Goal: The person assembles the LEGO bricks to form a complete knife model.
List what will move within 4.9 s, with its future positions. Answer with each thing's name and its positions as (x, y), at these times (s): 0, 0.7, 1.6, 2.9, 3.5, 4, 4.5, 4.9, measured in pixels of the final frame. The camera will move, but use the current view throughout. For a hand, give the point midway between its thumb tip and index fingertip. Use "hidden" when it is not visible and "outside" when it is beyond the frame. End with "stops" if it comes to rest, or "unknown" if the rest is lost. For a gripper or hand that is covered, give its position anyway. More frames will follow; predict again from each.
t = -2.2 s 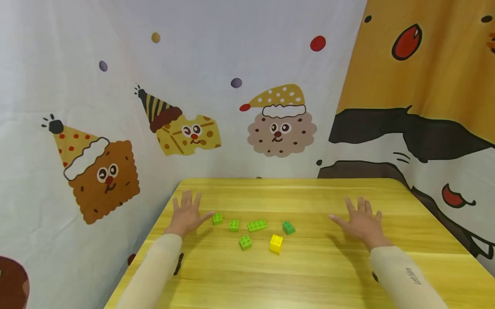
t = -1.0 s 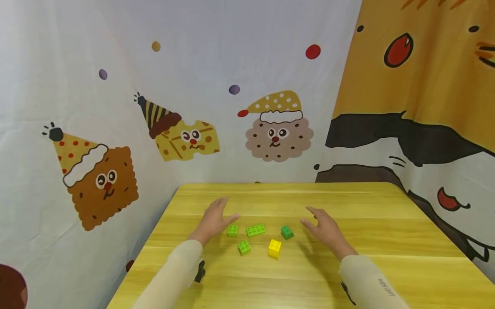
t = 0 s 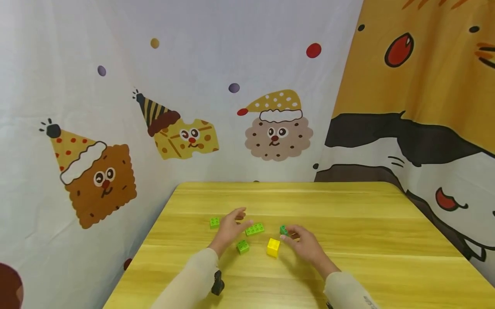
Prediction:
long lime green brick: (254, 228) (254, 228) (255, 229) (255, 227) (254, 221) (257, 225) (264, 232) (270, 237)
left hand: (250, 215) (254, 225) (252, 229) (252, 231) (252, 225) (254, 228) (261, 236) (267, 240)
right hand: (284, 236) (277, 246) stops

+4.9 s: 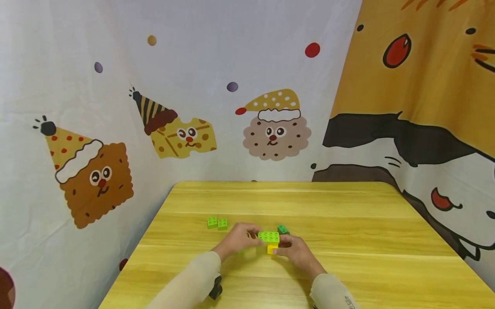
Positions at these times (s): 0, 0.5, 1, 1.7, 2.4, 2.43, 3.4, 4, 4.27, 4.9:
left hand: (265, 240) (269, 244) (270, 245) (271, 246) (270, 245) (270, 245) (271, 245) (271, 245) (269, 242) (234, 212)

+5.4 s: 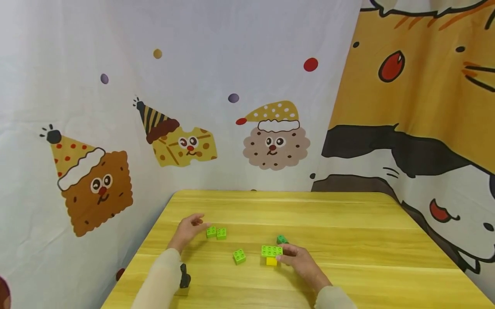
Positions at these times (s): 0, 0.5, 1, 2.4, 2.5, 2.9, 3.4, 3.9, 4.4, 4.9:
small lime green square brick: (211, 232) (211, 232) (211, 231) (210, 230) (209, 229) (209, 226) (225, 220) (248, 226) (262, 234) (269, 241)
left hand: (207, 220) (208, 230) (210, 231) (209, 232) (209, 231) (209, 229) (226, 222) (248, 228) (263, 236) (270, 244)

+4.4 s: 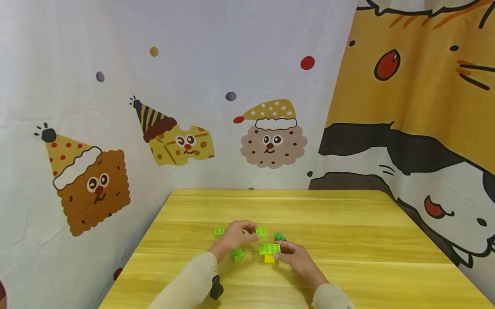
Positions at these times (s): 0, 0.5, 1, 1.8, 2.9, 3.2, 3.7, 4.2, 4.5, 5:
small lime green square brick: (261, 232) (267, 239) (270, 244) stops
left hand: (261, 234) (268, 242) (271, 247) (272, 247) (272, 248) (269, 245) (222, 223) (219, 231) stops

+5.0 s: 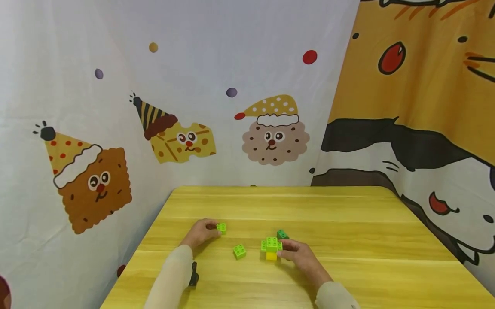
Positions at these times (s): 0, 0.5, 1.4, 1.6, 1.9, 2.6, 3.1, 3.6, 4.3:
small lime green square brick: (221, 228) (220, 226) (227, 221) (233, 220) (244, 220) (265, 228) (270, 235) stops
left hand: (221, 230) (221, 229) (228, 223) (234, 222) (246, 221) (266, 230) (271, 237) stops

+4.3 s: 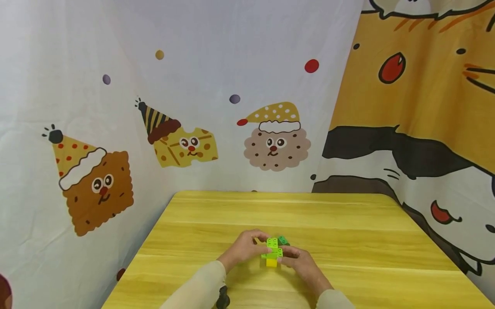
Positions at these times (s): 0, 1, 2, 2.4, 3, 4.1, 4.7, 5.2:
left hand: (274, 246) (275, 247) (275, 248) (275, 248) (268, 246) (240, 248) (239, 257) (241, 260)

